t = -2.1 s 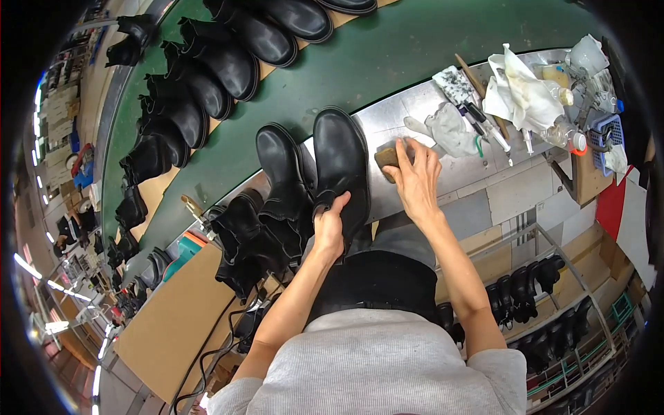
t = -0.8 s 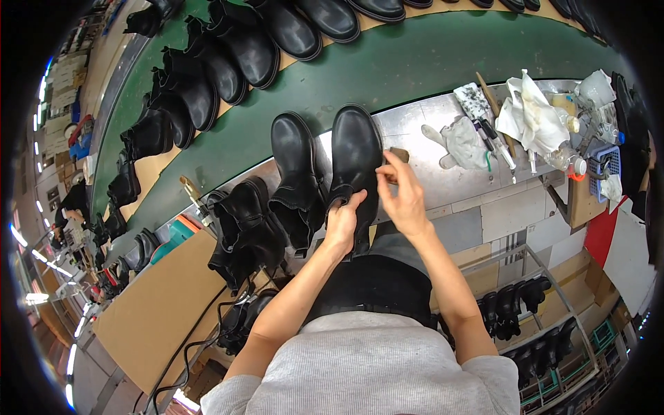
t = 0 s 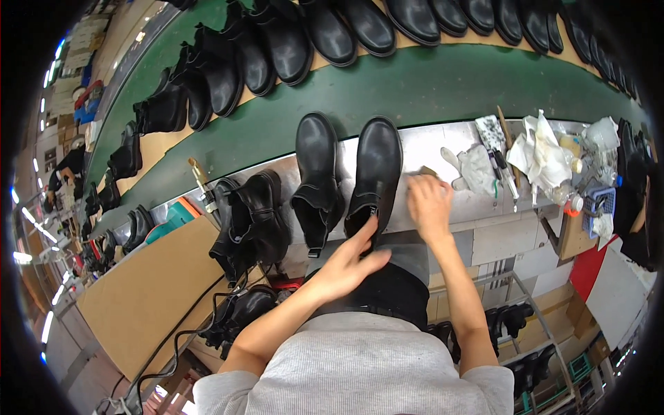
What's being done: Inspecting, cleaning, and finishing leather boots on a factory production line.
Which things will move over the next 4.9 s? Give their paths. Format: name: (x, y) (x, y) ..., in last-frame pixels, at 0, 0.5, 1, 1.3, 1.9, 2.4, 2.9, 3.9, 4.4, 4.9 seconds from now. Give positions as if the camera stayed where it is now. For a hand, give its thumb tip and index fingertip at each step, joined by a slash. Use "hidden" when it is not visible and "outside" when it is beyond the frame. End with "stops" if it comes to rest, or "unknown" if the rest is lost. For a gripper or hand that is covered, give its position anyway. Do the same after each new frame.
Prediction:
black leather ankle boot: (376, 176) (389, 139) (376, 154) (360, 150) (414, 145) (395, 113) (367, 91) (414, 102) (388, 154) (378, 147)
black leather ankle boot: (316, 178) (352, 174) (325, 142) (310, 141) (300, 179) (300, 174) (296, 120) (326, 172) stops
white cloth with yellow stain: (542, 156) (542, 156) (542, 156) (542, 156) (542, 156) (542, 156) (542, 156) (542, 156) (542, 156) (559, 153)
left hand: (376, 238)/(379, 230) (277, 179)/(320, 169) (305, 144)/(352, 137) (309, 146)/(352, 132) (313, 158)/(331, 138) (301, 177)/(298, 130) (284, 128)/(312, 138) (296, 186)/(284, 172) (397, 205)/(362, 150) (392, 203)/(344, 153)
right hand: (420, 192)/(417, 175) (419, 173)/(400, 172) (447, 131)/(407, 135) (411, 129)/(396, 124) (421, 107)/(389, 122) (424, 109)/(406, 112) (405, 103)/(386, 115) (441, 135)/(424, 136) (538, 166)/(555, 144) (581, 172)/(585, 168)

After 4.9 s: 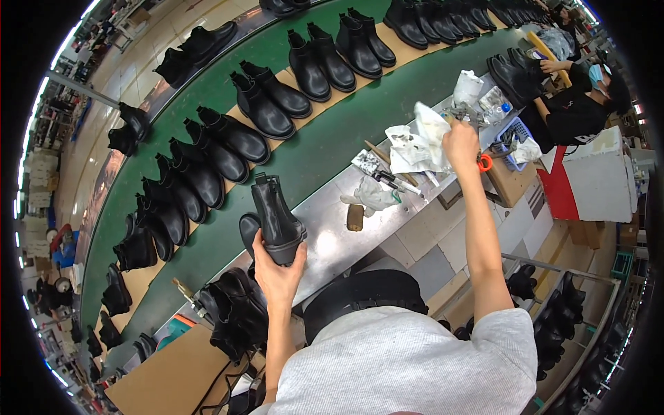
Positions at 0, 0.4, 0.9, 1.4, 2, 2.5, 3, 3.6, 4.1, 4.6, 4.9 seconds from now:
black leather ankle boot: (277, 218) (275, 219) (273, 220) (271, 211) (273, 213) (306, 238) (310, 250) (321, 273) (304, 269) stops
white cloth with yellow stain: (427, 137) (419, 146) (406, 163) (376, 196) (357, 187) stops
white cloth with dark smudges: hidden hidden (436, 154) (436, 154) (437, 166) (488, 220) (434, 227) (308, 296) (287, 299) (276, 297) (278, 297)
clear plastic bottle: (458, 161) (458, 161) (458, 161) (458, 161) (458, 161) (458, 161) (469, 175) (453, 159) stops
left hand: (302, 248)/(260, 232) (301, 250)/(260, 233) (298, 249)/(260, 232) (293, 239)/(255, 224) (292, 242)/(257, 223) (304, 278)/(280, 240) (271, 260)/(282, 249) (299, 267)/(300, 255) (305, 269)/(304, 257) stops
right hand: (450, 135)/(452, 129) (388, 195)/(386, 187) (417, 172)/(418, 167) (384, 170)/(386, 156) (437, 173)/(435, 163) (475, 184)/(470, 183) (454, 197)/(460, 182) (363, 253)/(352, 246) (329, 282)/(335, 275) (324, 282)/(337, 278) (324, 285)/(338, 280)

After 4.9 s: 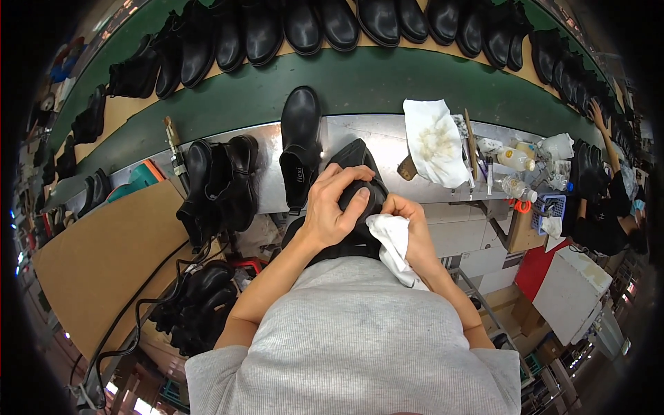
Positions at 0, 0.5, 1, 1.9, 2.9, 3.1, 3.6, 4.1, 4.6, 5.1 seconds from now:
white cloth with dark smudges: (392, 245) (400, 240) (398, 243) (399, 246) (399, 240) (394, 242) (401, 238) (389, 243) (395, 239) (393, 224)
right hand: (371, 223)/(388, 227) (376, 215)/(390, 222) (371, 219)/(383, 225) (369, 221)/(373, 216) (374, 217)/(385, 219) (371, 219)/(381, 220) (376, 212)/(382, 212) (367, 222)/(377, 219) (374, 211)/(380, 214) (384, 173)/(388, 167)

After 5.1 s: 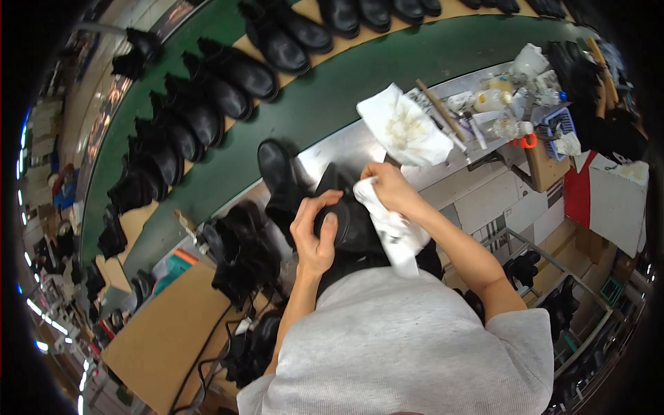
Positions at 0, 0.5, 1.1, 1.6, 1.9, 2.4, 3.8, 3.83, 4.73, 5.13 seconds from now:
black leather ankle boot: (347, 220) (359, 221) (359, 215) (361, 216) (358, 211) (361, 226) (334, 222) (334, 221) (341, 220) (353, 220)
white cloth with yellow stain: (404, 127) (397, 121) (496, 129) (497, 136) (488, 131) hidden (377, 236) (379, 232) (388, 246) (373, 212)
white cloth with dark smudges: (392, 226) (390, 176) stops
bottle of pale yellow liquid: (492, 100) (492, 100) (492, 100) (534, 106) (532, 104) (549, 106) (488, 118) stops
left hand: (335, 217)/(334, 203) (328, 215)/(329, 201) (326, 206)/(328, 194) (325, 204)/(330, 195) (323, 204)/(325, 191) (336, 203)/(334, 190) (322, 219)/(323, 204) (322, 219)/(323, 204) (334, 219)/(332, 204) (343, 207)/(340, 194)
right hand: (363, 184)/(365, 176) (413, 136)/(423, 123) (509, 115)/(510, 106) (501, 127)/(517, 116) (491, 124)/(507, 114) (500, 119)/(524, 106) (360, 217)/(340, 213) (356, 214)/(338, 212) (370, 237)/(361, 223) (380, 222)/(371, 210)

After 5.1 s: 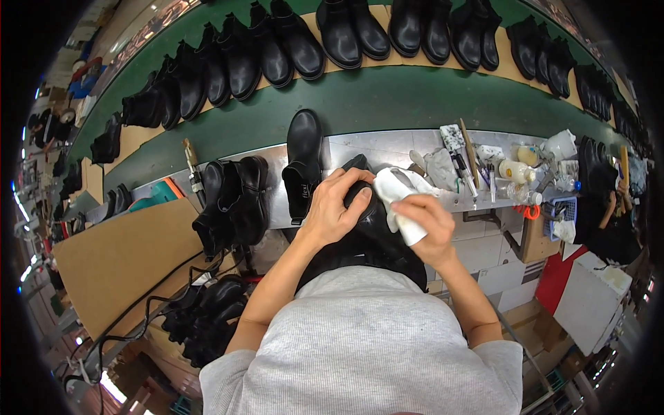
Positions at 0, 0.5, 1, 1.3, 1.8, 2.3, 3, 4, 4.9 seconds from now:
black leather ankle boot: (368, 211) (364, 206) (364, 202) (364, 206) (372, 212) (356, 168) (369, 173) (353, 165) (107, 77)
black leather ankle boot: (303, 163) (303, 163) (303, 163) (303, 163) (303, 163) (303, 163) (281, 158) (305, 163) (87, 107)
white cloth with yellow stain: (400, 205) (396, 216) (382, 236) (387, 235) (399, 196) (483, 137) stops
white cloth with dark smudges: (420, 185) (420, 185) (420, 185) (420, 185) (420, 185) (420, 185) (420, 185) (420, 185) (449, 156)
left hand: (368, 193)/(369, 181) (366, 191)/(369, 179) (366, 192)/(369, 180) (367, 193)/(370, 181) (365, 193)/(368, 181) (325, 182)/(326, 157) (287, 134)/(291, 123) (284, 145)/(276, 139) (99, 125)/(94, 122)
right hand: (396, 221)/(396, 205) (391, 221)/(390, 209) (378, 241)/(374, 226) (381, 236)/(380, 220) (409, 196)/(402, 182) (399, 154)/(387, 154) (367, 168)/(394, 125) (389, 178)/(392, 154) (425, 151)/(421, 145)

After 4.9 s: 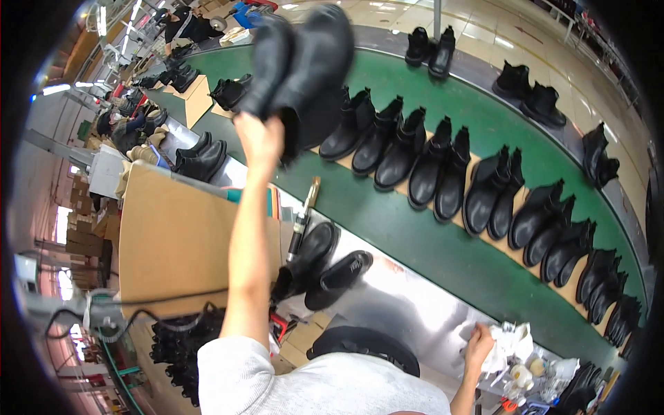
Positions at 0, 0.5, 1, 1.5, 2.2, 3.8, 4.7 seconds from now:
black leather ankle boot: (314, 73) (253, 85) (240, 98) stops
black leather ankle boot: (266, 67) (233, 79) (225, 94) stops
black leather ankle boot: (348, 127) (348, 127) (324, 122) (401, 153) (445, 316) (466, 316) (471, 286)
black leather ankle boot: (377, 138) (377, 138) (350, 130) (368, 114) (417, 312) (430, 302) (441, 272)
left hand: (272, 111)/(268, 98) (234, 88)/(229, 86) (349, 118)/(338, 110) (353, 140)/(357, 133) (385, 285)/(395, 303) (407, 312)/(417, 279) (421, 268)/(422, 276)
right hand: (478, 332)/(478, 326) (432, 371)/(457, 353) (424, 366)/(458, 353) (476, 320)/(485, 309) (454, 318)/(453, 315) (488, 317)/(488, 306) (483, 301)/(468, 297)

